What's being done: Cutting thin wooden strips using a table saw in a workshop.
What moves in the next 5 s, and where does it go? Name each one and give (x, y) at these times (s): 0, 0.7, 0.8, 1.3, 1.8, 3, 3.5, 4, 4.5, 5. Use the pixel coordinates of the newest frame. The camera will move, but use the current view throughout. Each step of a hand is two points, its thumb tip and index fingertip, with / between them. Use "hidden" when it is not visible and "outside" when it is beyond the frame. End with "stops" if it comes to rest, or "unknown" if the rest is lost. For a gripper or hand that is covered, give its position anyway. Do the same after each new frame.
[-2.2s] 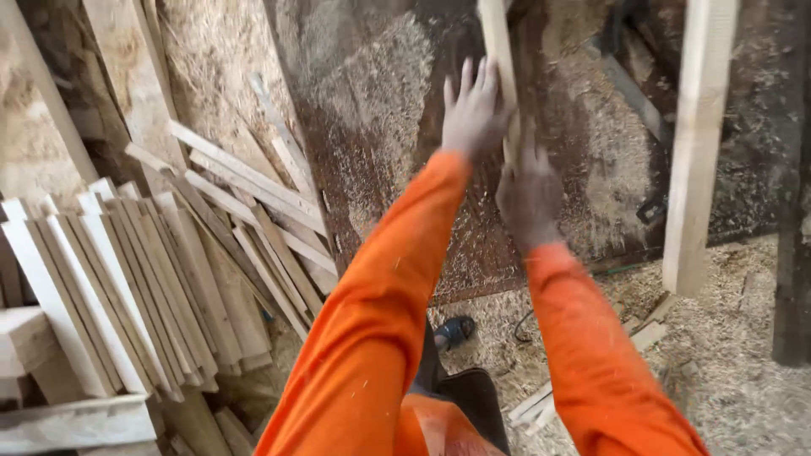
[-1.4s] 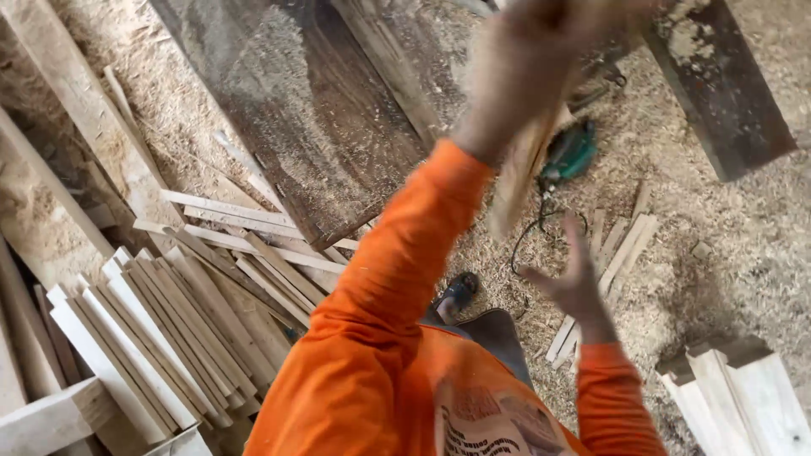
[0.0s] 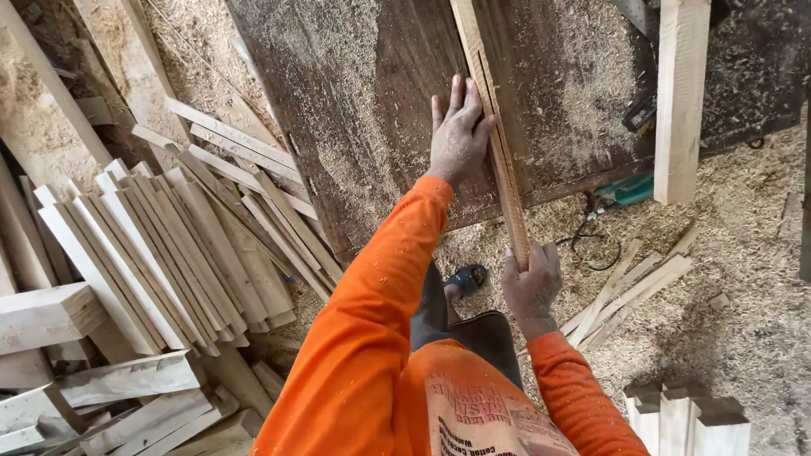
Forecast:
thin wooden strip: (488, 114) (479, 58) (479, 54) (471, 31) (471, 18) (469, 218) (475, 197) (498, 174) (491, 134) (490, 98)
thin pale wooden offcut: hidden hidden hidden hidden hidden (592, 320) (631, 337) stops
left hand: (493, 117)/(473, 83) (473, 29)/outside (471, 22)/outside unknown
right hand: (511, 253)/(528, 248) (494, 182)/(509, 172) (493, 176)/(508, 165) (482, 142)/(497, 129) (480, 123)/(494, 117) outside (511, 376)/(561, 331) (527, 321)/(543, 305) (517, 274)/(530, 270) (517, 239)/(525, 238)

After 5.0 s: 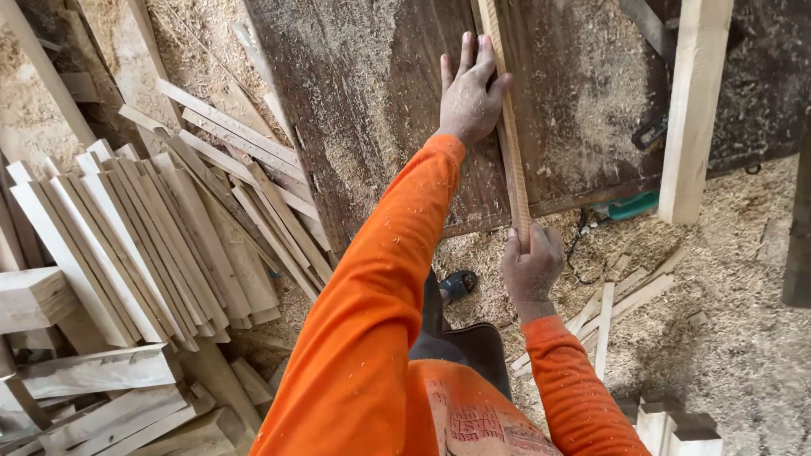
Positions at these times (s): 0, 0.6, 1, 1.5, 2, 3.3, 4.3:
thin wooden strip: (503, 95) (495, 42) (489, 18) outside outside (547, 177) (500, 100)
left hand: (507, 76)/(487, 38) (499, 36)/outside (506, 92)/(486, 52) (499, 53)/(477, 10) (493, 3)/outside (573, 178)/(574, 173) (515, 137)/(493, 96)
right hand: (517, 235)/(525, 235) (500, 152)/(524, 148) (497, 142)/(521, 135) (491, 96)/(513, 95) (485, 59)/(511, 50) (568, 352)/(575, 329) (521, 237)/(527, 230)

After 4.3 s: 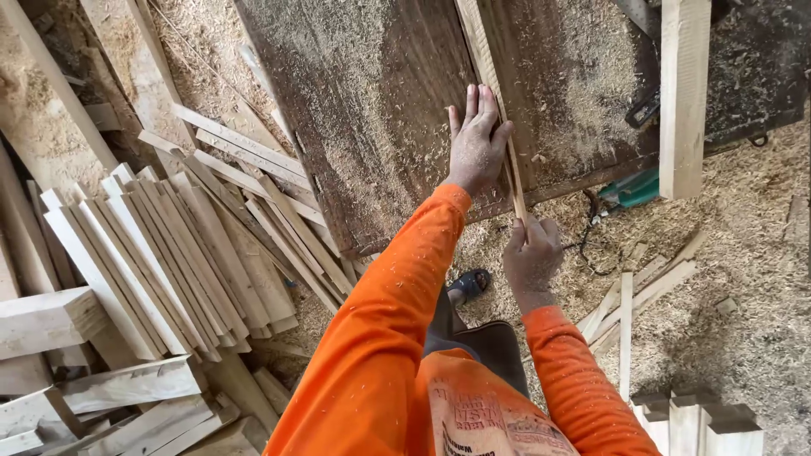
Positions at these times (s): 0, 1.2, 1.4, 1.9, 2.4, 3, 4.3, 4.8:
thin wooden strip: (492, 89) (479, 15) (477, 8) outside outside outside (476, 129) (599, 316)
thin tan wooden offcut: hidden hidden hidden hidden hidden hidden (646, 273) (617, 315)
left hand: (508, 122)/(485, 85) (480, 8)/outside (478, 6)/outside (484, 2)/outside (465, 98)/(455, 83) (443, 180)/(424, 152) (471, 232)/(460, 214) (569, 321)/(573, 317)
right hand: (521, 219)/(527, 213) (481, 82)/(499, 85) (477, 70)/(496, 71) (471, 41)/(490, 29) (459, 12)/(478, 13) (470, 27)/(490, 27) (645, 417)/(653, 418) (621, 321)/(632, 321)

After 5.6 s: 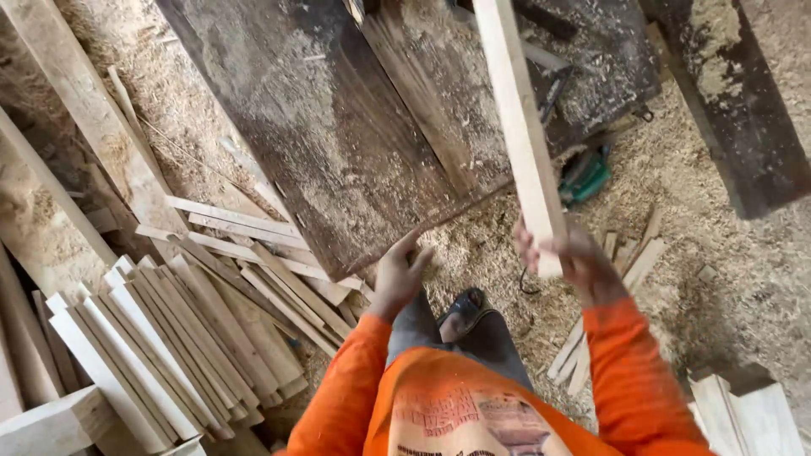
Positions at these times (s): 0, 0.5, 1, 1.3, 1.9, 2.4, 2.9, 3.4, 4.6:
thick pale wooden beam: (517, 114) (455, 227) (446, 176) (447, 169) (438, 142) (425, 111) (405, 91) (406, 76) (389, 98)
left hand: (426, 246)/(412, 226) (470, 220)/(468, 213) (455, 191)/(428, 171) (448, 168)/(424, 147) (422, 120)/(400, 102) (397, 71)/(379, 55) (414, 114)/(392, 94) (402, 85)/(383, 67) (414, 201)/(407, 167)
right hand: (541, 243)/(521, 217) (552, 383)/(535, 339) (506, 305)/(523, 294) (504, 284)/(521, 275) (480, 238)/(494, 236) (447, 186)/(464, 177) (419, 147)/(445, 138) (404, 117)/(424, 100) (451, 212)/(466, 206)

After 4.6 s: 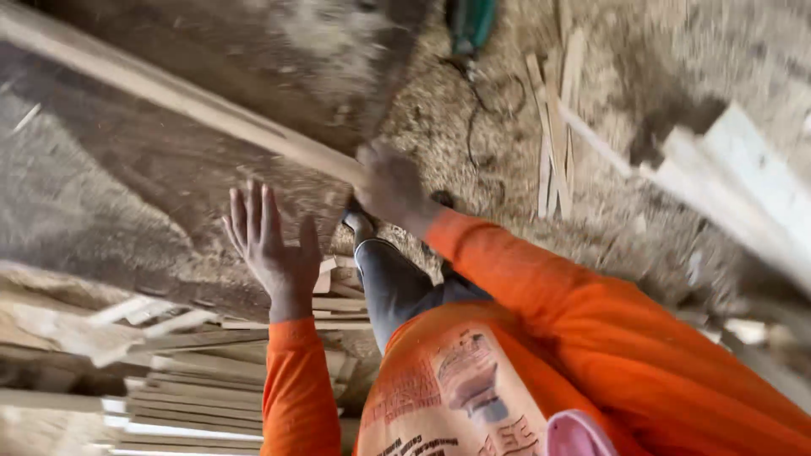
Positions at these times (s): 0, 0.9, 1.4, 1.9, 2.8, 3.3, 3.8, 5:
thick pale wooden beam: (190, 99) (290, 142) (269, 145) (272, 133) (232, 102) (213, 91) (283, 145) (240, 280)
left hand: (304, 211)/(267, 184) (262, 122)/(280, 112) (304, 162)/(255, 152) (270, 132)/(221, 125) (188, 79)/(137, 70) (154, 61)/(103, 51) (333, 171)/(330, 182) (270, 279)/(246, 281)
right hand: (354, 179)/(364, 163) (488, 232)/(493, 206) (429, 233)/(435, 209) (408, 215)/(417, 191) (341, 181)/(349, 156) (318, 168)/(326, 144) (423, 239)/(435, 214) (545, 254)/(544, 265)

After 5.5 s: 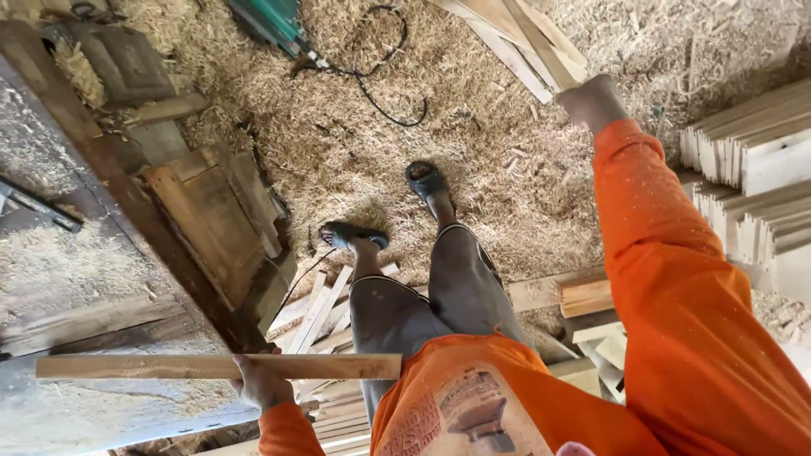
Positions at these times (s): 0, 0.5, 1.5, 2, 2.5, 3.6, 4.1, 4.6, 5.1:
thick pale wooden beam: (218, 367) (224, 364) (217, 371) (216, 369) (219, 366) (216, 358) (237, 345) (265, 310) (211, 279)
long narrow wooden offcut: (535, 38) (552, 30) (555, 39) (530, 58) (539, 56) (522, 110) (602, 56) (490, 104) (363, 158)
left hand: (235, 357)/(237, 358) (241, 352)/(238, 354) (241, 362)/(235, 365) (243, 362)/(235, 363) (247, 356)/(242, 357) (251, 352)/(245, 351) (260, 339)/(257, 334) (302, 275)/(323, 278) (220, 277)/(204, 284)
right hand: (563, 102)/(591, 99) (561, 79)/(574, 90) (554, 72)/(573, 79) (544, 95)/(551, 112) (553, 97)/(578, 103) (537, 183)/(544, 189) (656, 147)/(686, 106) (433, 302)/(397, 231) (370, 255)/(352, 242)

